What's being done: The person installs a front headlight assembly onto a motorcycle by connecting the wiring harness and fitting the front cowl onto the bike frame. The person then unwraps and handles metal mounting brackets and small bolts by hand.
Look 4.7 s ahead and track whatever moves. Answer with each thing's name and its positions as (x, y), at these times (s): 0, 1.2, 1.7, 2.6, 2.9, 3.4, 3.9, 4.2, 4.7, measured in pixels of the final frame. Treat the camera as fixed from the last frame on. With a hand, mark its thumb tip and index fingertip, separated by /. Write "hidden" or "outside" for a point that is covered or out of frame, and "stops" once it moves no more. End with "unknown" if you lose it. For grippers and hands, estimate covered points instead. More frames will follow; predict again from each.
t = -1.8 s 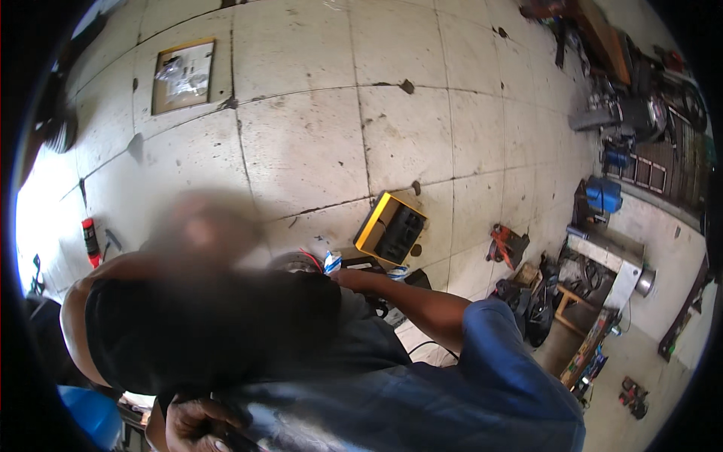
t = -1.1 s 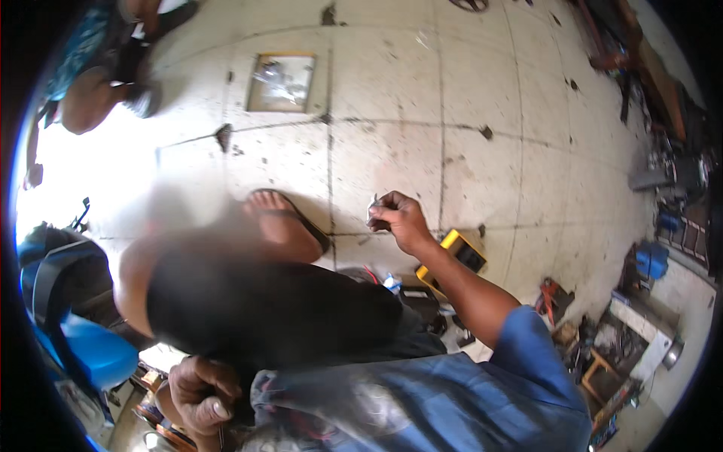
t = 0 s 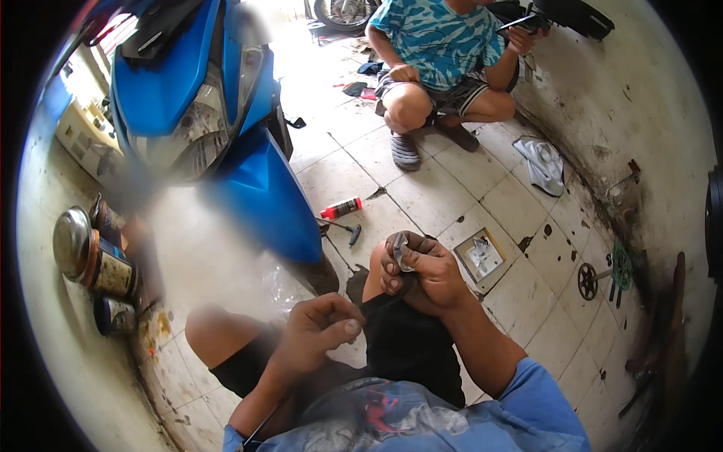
small clear plastic packet: (400, 251) hidden (350, 342) (365, 332) (367, 343) (368, 339) (369, 323) (371, 314) (372, 299)
small dark bolt with nut: hidden hidden hidden hidden hidden hidden (394, 318) (409, 307) (421, 284)
left hand: (356, 326)/(358, 322) (355, 383)/(348, 387) (346, 350)/(349, 358) (366, 355)/(370, 355) (370, 358)/(367, 365) (361, 341)/(365, 343) (348, 342)/(332, 321) (353, 341)/(350, 332) (363, 344)/(358, 359)
right hand: (404, 245)/(391, 248) (359, 374)/(359, 368) (362, 343)/(361, 338) (375, 351)/(370, 338) (375, 357)/(374, 350) (376, 352)/(374, 347) (399, 319)/(395, 312) (413, 307)/(407, 296) (426, 285)/(419, 277)

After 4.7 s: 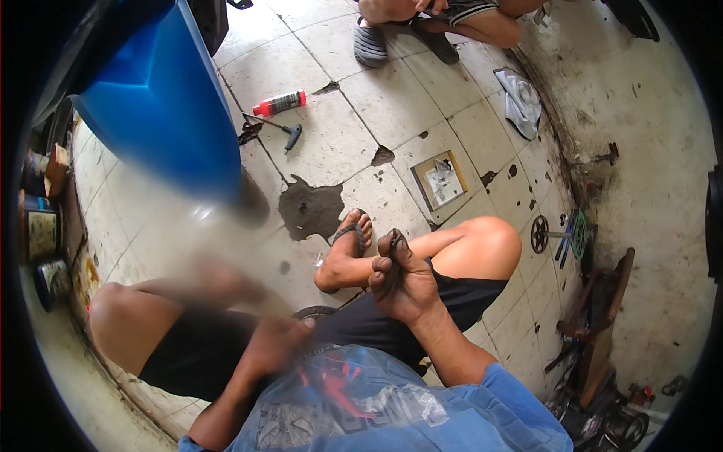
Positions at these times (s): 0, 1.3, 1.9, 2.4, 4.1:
small dark bolt with nut: (395, 241) (424, 121) (430, 127) (432, 128) (391, 183)
left hand: (308, 319)/(302, 340) (259, 250)/(273, 288) (266, 254)/(281, 286) (267, 250)/(289, 271) (274, 234)/(279, 252)
right hand: (403, 243)/(394, 231) (431, 121)/(431, 119) (433, 128)/(437, 128) (433, 133)/(441, 131) (397, 178)/(398, 176)

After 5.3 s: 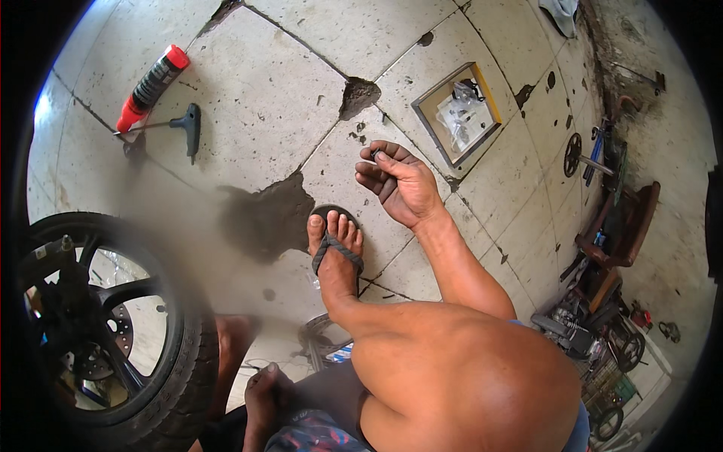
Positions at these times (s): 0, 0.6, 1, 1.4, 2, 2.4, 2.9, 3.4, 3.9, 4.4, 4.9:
left hand: (271, 364)/(283, 392) (270, 365)/(282, 391) (268, 367)/(280, 392) (269, 367)/(281, 392) (276, 370)/(287, 392) (271, 375)/(283, 395) (278, 400)/(288, 408) outside outside outside outside
right hand: (383, 154)/(375, 147) (384, 154)/(378, 147) (384, 153)/(381, 147) (386, 153)/(386, 150) (388, 95)/(389, 93) (385, 136)/(396, 128) (372, 170)/(380, 163) (473, 310)/(471, 303) unknown

